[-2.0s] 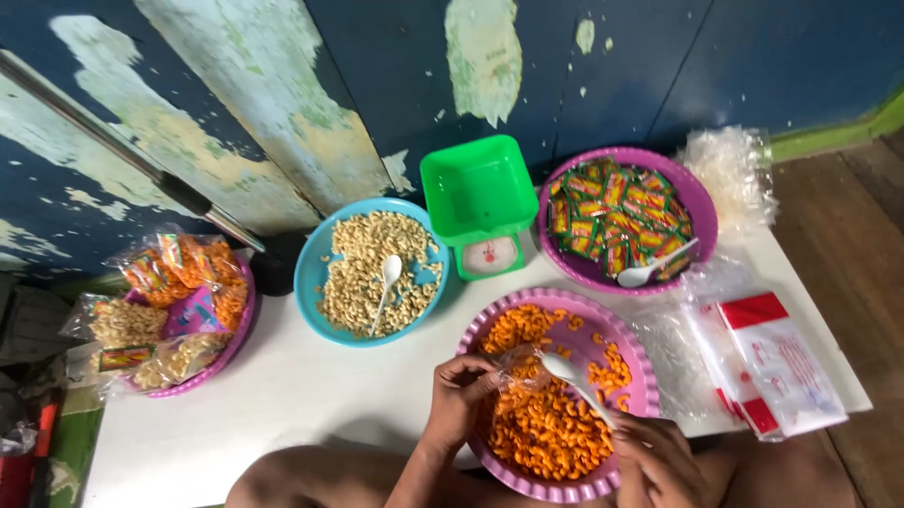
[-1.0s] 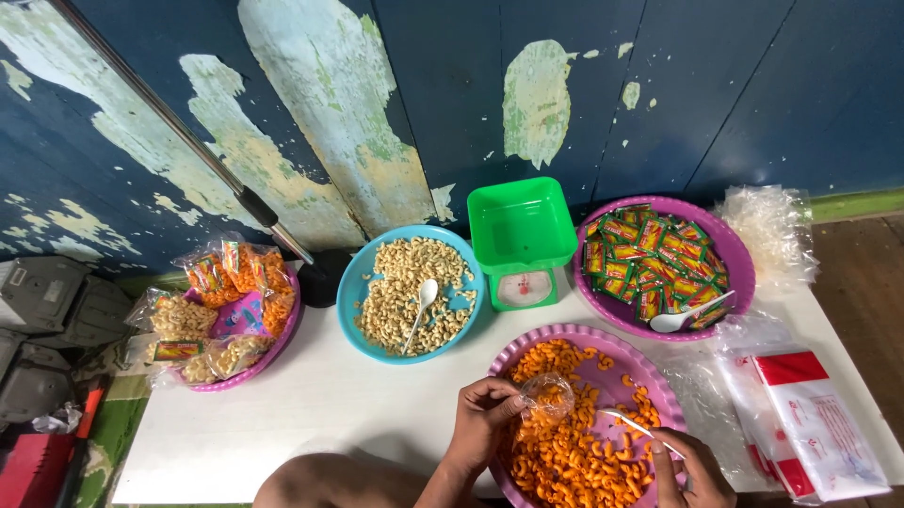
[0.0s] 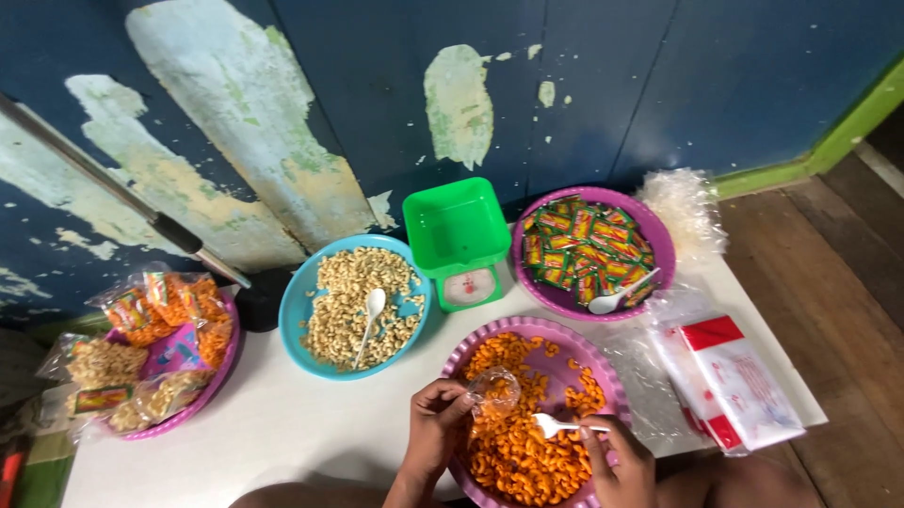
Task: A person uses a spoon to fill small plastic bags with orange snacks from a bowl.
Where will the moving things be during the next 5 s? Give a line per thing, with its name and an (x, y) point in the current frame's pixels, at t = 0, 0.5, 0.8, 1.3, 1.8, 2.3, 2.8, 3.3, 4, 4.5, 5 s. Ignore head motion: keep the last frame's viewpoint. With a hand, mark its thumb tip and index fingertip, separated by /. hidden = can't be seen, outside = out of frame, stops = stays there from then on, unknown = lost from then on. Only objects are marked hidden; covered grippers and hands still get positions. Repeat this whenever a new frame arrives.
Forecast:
white plastic spoon: (565, 426) (565, 426) (565, 426) (570, 420) (585, 412) (573, 412) (537, 414) (591, 398) (574, 410) (569, 410) (576, 415)
small clear plastic bag of orange snacks: (493, 394) (489, 392) (488, 391) (487, 395) (489, 396) (505, 404) (499, 409) (474, 390) (464, 386) (459, 390) (470, 433)
left hand: (476, 397)/(467, 398) (469, 396)/(464, 395) (468, 396)/(462, 394) (467, 397)/(462, 393) (469, 399)/(464, 394) (486, 410)/(481, 406) (483, 411)/(477, 406) (452, 399)/(446, 393) (443, 385)/(440, 378) (435, 391)/(431, 380) (448, 445)/(444, 435)
right hand: (586, 432)/(583, 424) (585, 431)/(578, 425) (585, 432)/(580, 426) (599, 431)/(597, 417) (621, 424)/(618, 415) (609, 438)/(614, 422) (565, 464)/(565, 457) (617, 420)/(609, 405) (597, 419)/(593, 412) (592, 419)/(587, 412) (611, 430)/(607, 421)

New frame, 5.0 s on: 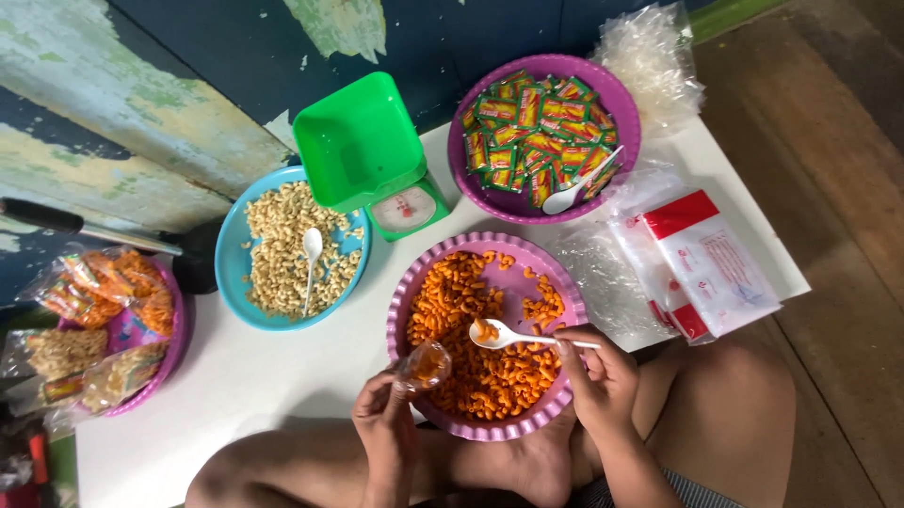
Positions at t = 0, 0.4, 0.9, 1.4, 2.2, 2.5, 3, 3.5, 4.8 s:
white plastic spoon: (524, 339) (514, 385) (500, 417) (483, 430) (493, 437) (497, 438) (494, 431) (497, 427) (512, 410)
small clear plastic bag of orange snacks: (425, 367) (454, 388) (473, 407) (470, 417) (469, 425) (465, 426) (472, 420) (476, 418) (470, 406)
left hand: (403, 383)/(398, 374) (439, 405)/(438, 407) (456, 429)/(452, 428) (432, 425)/(434, 420) (461, 425)/(468, 406) (456, 422)/(463, 415) (459, 400)/(487, 390) (481, 414)/(499, 402) (449, 409)/(454, 400)
right hand: (561, 349)/(558, 339) (543, 383)/(534, 377) (522, 432)/(515, 418) (521, 450)/(508, 453) (526, 451)/(508, 455) (531, 445)/(511, 457) (526, 448)/(511, 455) (528, 444)/(516, 448) (560, 419)/(543, 427)

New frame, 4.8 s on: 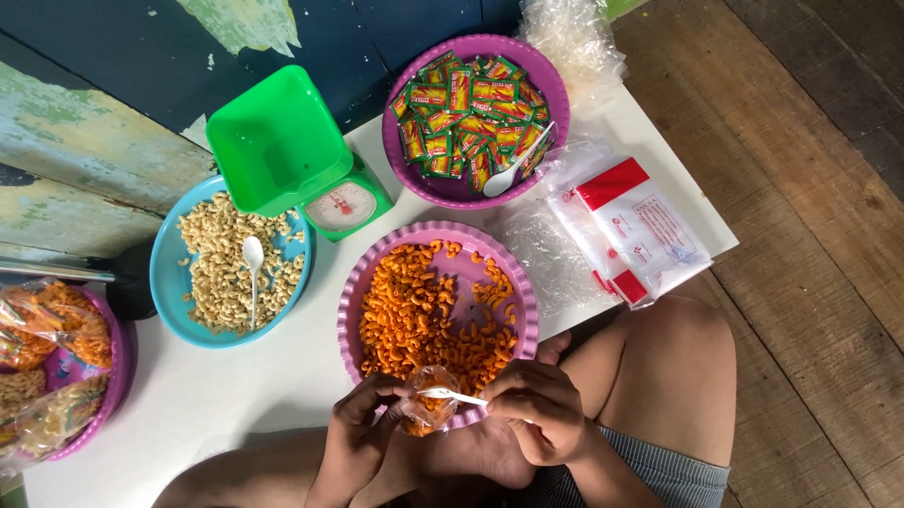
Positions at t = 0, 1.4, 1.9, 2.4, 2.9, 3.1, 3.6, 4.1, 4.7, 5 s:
white plastic spoon: (459, 397) (483, 331) (419, 370) (422, 382) (396, 381) (393, 379) (415, 383) (422, 393) (497, 320) (480, 325)
small clear plastic bag of orange snacks: (428, 398) (344, 351) stops
left hand: (407, 404)/(410, 394) (327, 368)/(322, 363) (330, 368)/(325, 362) (327, 368)/(324, 364) (328, 369)/(324, 364) (324, 370)/(320, 364) (326, 370)/(318, 364) (325, 371)/(320, 364) (330, 370)/(326, 364) (331, 370)/(327, 363)
right hand: (506, 399)/(491, 409) (500, 335)/(491, 325) (447, 383)/(440, 389) (459, 393)/(447, 400) (428, 400)/(416, 397) (421, 398)/(407, 393) (443, 389)/(434, 399) (452, 392)/(443, 402) (516, 328)/(511, 322) (495, 329)/(490, 322)

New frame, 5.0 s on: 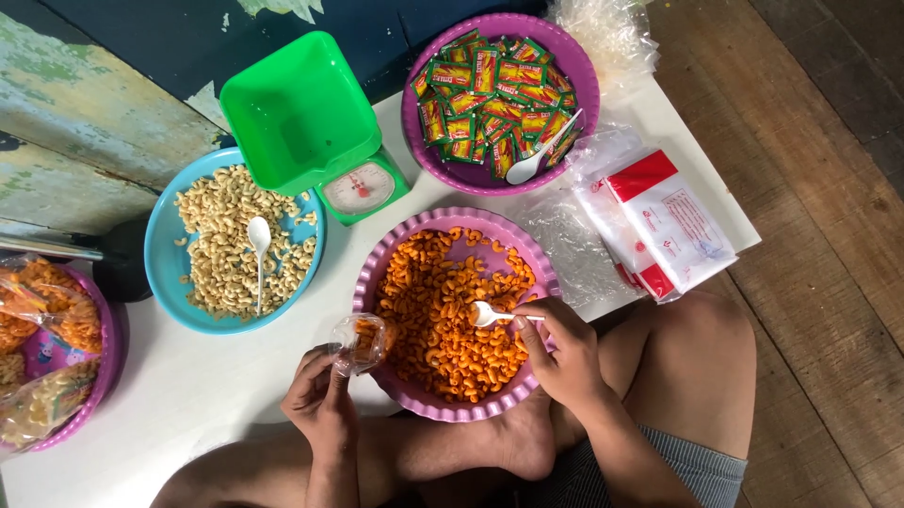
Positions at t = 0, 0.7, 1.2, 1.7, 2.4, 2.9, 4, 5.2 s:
left hand: (344, 360)/(340, 353) (357, 363)/(355, 361) stops

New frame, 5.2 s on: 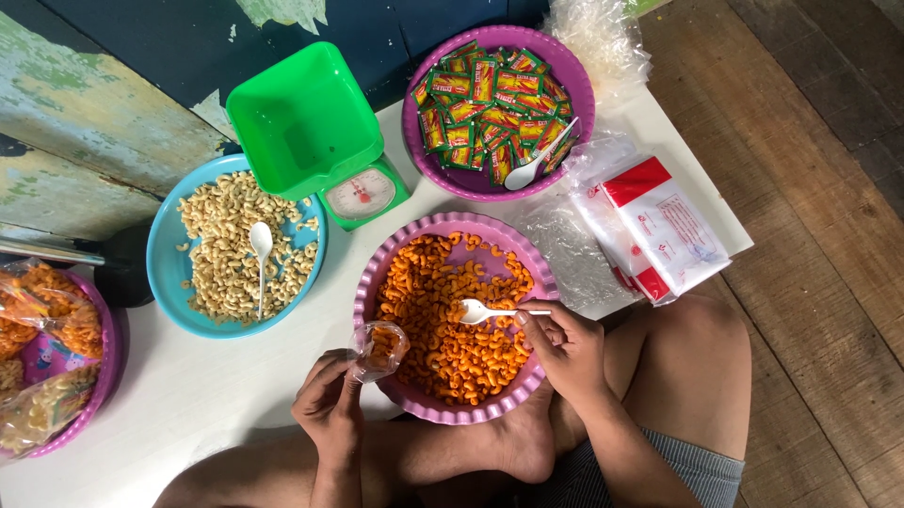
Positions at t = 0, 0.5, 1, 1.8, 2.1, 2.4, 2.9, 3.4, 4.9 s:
white plastic spoon: (500, 313) (506, 308) (512, 302) (463, 371) (448, 375) (443, 375) (498, 310) (514, 290) (506, 301)
small clear plastic bag of orange snacks: (380, 350) (380, 350) (380, 351) (406, 363) stops
left hand: (361, 365)/(359, 361) (361, 365)/(359, 361) (361, 366)/(358, 362) (388, 377)/(389, 370) (396, 377)/(396, 370) stops
right hand: (519, 318)/(518, 310) (528, 315)/(527, 307) (542, 314)/(543, 303) (498, 395)/(503, 383) (490, 412)/(489, 408) (489, 419)/(485, 420) (538, 344)/(538, 336) (540, 308)/(535, 296) (536, 308)/(531, 298)

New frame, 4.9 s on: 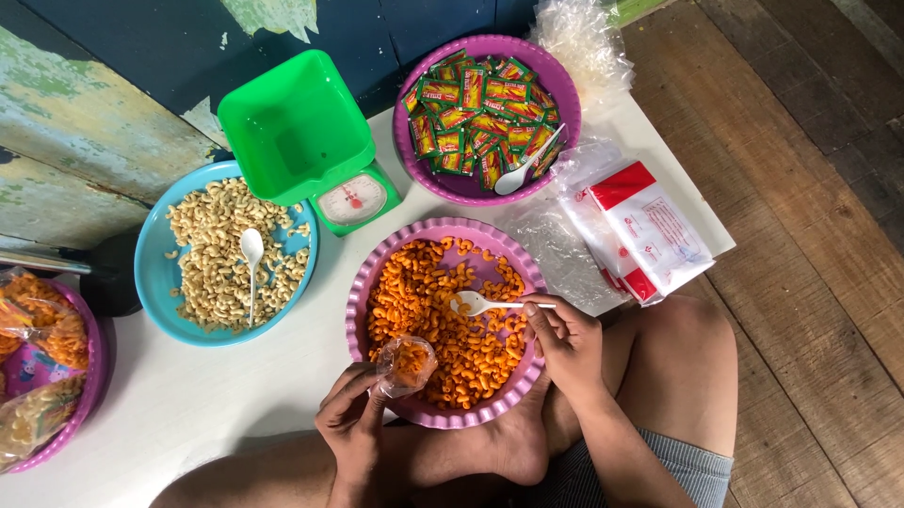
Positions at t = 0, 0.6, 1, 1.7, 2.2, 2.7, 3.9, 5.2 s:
white plastic spoon: (497, 305) (498, 304) (500, 303) (512, 300) (500, 333) (455, 369) (504, 299) (502, 300)
right hand: (526, 311)/(522, 302) (528, 311)/(522, 300) (533, 308)/(527, 299) (553, 309)/(545, 303) (547, 348)/(542, 336) (495, 400)/(492, 390) (532, 317)/(525, 304) (530, 316)/(526, 300)

